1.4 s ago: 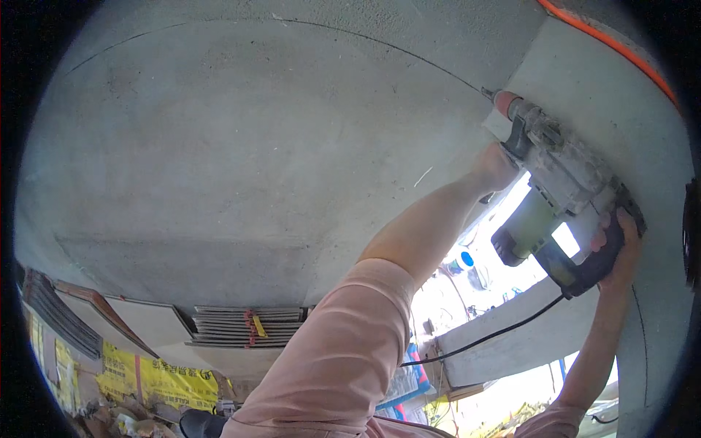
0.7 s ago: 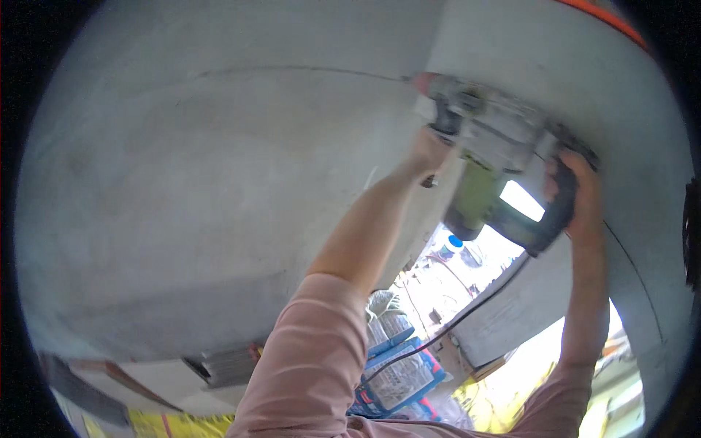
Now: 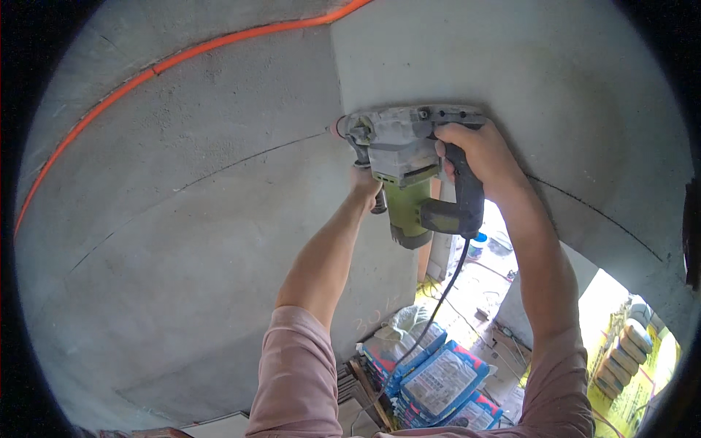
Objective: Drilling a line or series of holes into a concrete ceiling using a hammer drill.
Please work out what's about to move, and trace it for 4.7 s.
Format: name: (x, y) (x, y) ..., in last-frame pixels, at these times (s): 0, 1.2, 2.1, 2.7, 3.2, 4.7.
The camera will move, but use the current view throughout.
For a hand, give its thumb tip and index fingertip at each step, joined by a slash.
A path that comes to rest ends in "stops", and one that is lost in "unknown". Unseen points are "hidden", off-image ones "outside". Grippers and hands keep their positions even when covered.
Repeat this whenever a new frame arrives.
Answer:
green and gray hammer drill: (403, 151) (330, 238) (308, 234) (310, 211) (286, 204) (266, 192)
left hand: (386, 158)/(384, 162) (284, 213)/(296, 210) (274, 211)/(286, 205) (307, 203)/(299, 200) (285, 196)/(286, 188) (291, 192)/(291, 180)
right hand: (437, 130)/(439, 148) (366, 297)/(366, 294) (318, 301)/(323, 299) (295, 276)/(308, 271) (243, 276)/(259, 279) (199, 274)/(220, 285)

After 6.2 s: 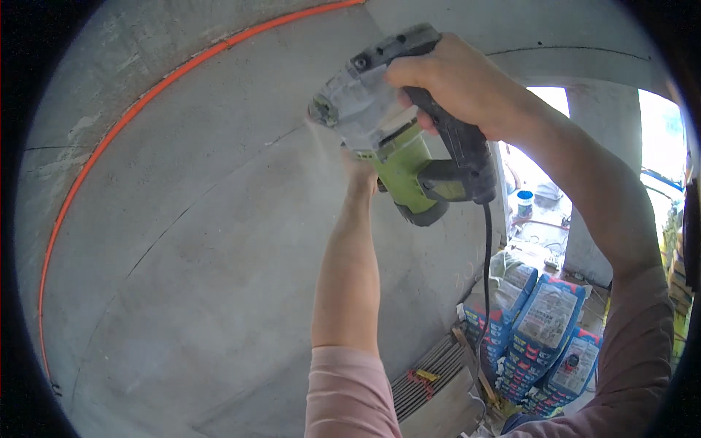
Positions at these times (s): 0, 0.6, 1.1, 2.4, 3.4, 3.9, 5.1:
right hand: (391, 83)/(404, 102) (396, 86)/(411, 104) (395, 88)/(409, 105) (386, 89)/(406, 102) (388, 67)/(403, 82) (374, 52)/(383, 65) (366, 50)/(370, 61)

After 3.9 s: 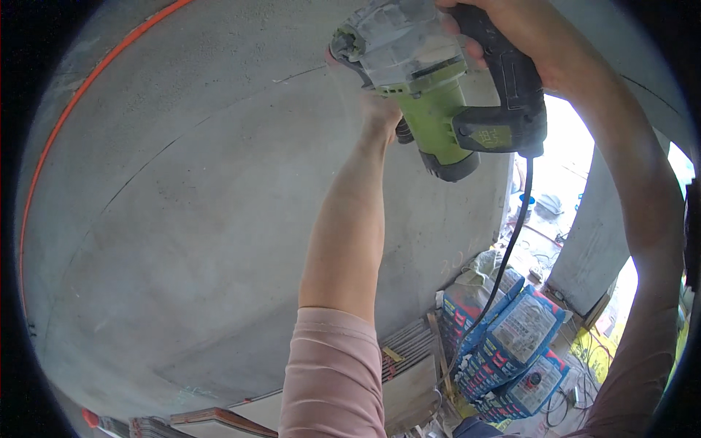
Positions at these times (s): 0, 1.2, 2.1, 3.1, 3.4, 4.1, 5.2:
green and gray hammer drill: (411, 55) (404, 58) (408, 53) (412, 48) (413, 49) (413, 46) (425, 31)
left hand: (403, 92)/(399, 84) (384, 96)/(383, 93) (388, 88)/(392, 84) (394, 94)/(398, 86) (392, 92)/(395, 90) (399, 93)/(400, 93) (410, 83)/(410, 83)
right hand: outside/(444, 12) outside/(429, 3) outside/(435, 4) outside outside outside/(438, 6) outside

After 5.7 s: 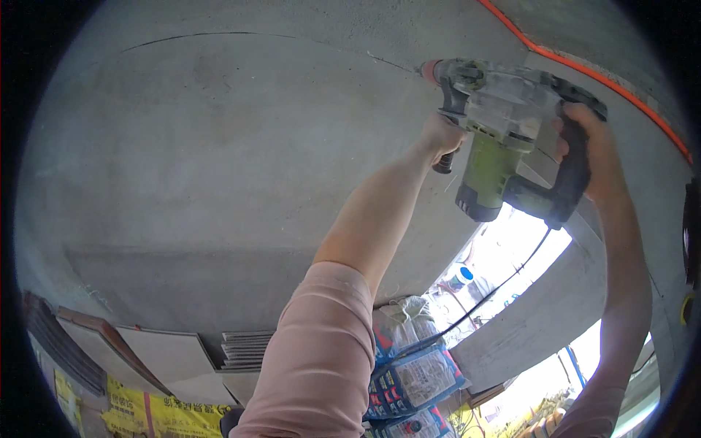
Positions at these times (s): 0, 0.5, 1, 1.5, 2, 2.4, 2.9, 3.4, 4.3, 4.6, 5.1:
green and gray hammer drill: (506, 115) (520, 138) (430, 311) (309, 421) (297, 419) (296, 426) (324, 425) (333, 418) stops
left hand: (463, 138)/(461, 136) (478, 139)/(474, 143) (393, 278)/(387, 251) (281, 391)/(289, 384) (279, 393)/(287, 387) (272, 405)/(280, 399) (283, 407)/(290, 400) (303, 408)/(301, 401) stops
right hand: (566, 103)/(559, 116) (592, 146)/(580, 151) (472, 377)/(473, 367) outside outside/(335, 433) outside outside outside outside outside outside

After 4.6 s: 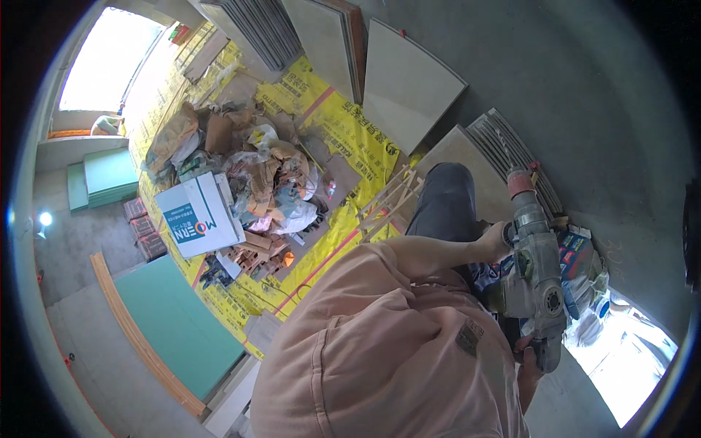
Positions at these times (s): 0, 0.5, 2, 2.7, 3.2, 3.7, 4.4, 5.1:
right hand: (528, 345)/(531, 336) (527, 346)/(527, 334) (526, 344)/(526, 338) (525, 340)/(523, 337) (525, 330)/(524, 326) (525, 330)/(525, 325) (521, 334)/(523, 328) (519, 337)/(523, 329)

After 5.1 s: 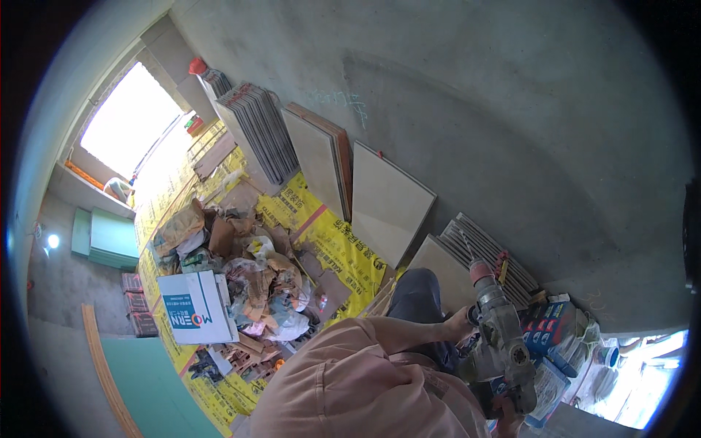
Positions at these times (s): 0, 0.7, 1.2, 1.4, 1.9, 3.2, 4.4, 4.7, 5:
green and gray hammer drill: (502, 350) (498, 349) (551, 270) (590, 252) (524, 259) (680, 163) hidden hidden hidden
left hand: (485, 328)/(491, 320) (479, 325)/(484, 314) (552, 216)/(558, 207) (596, 160)/(601, 153) unknown
right hand: (500, 398)/(503, 391) (498, 401)/(498, 398) (540, 382)/(565, 353) (542, 335)/(564, 318) (526, 317)/(545, 293) unknown

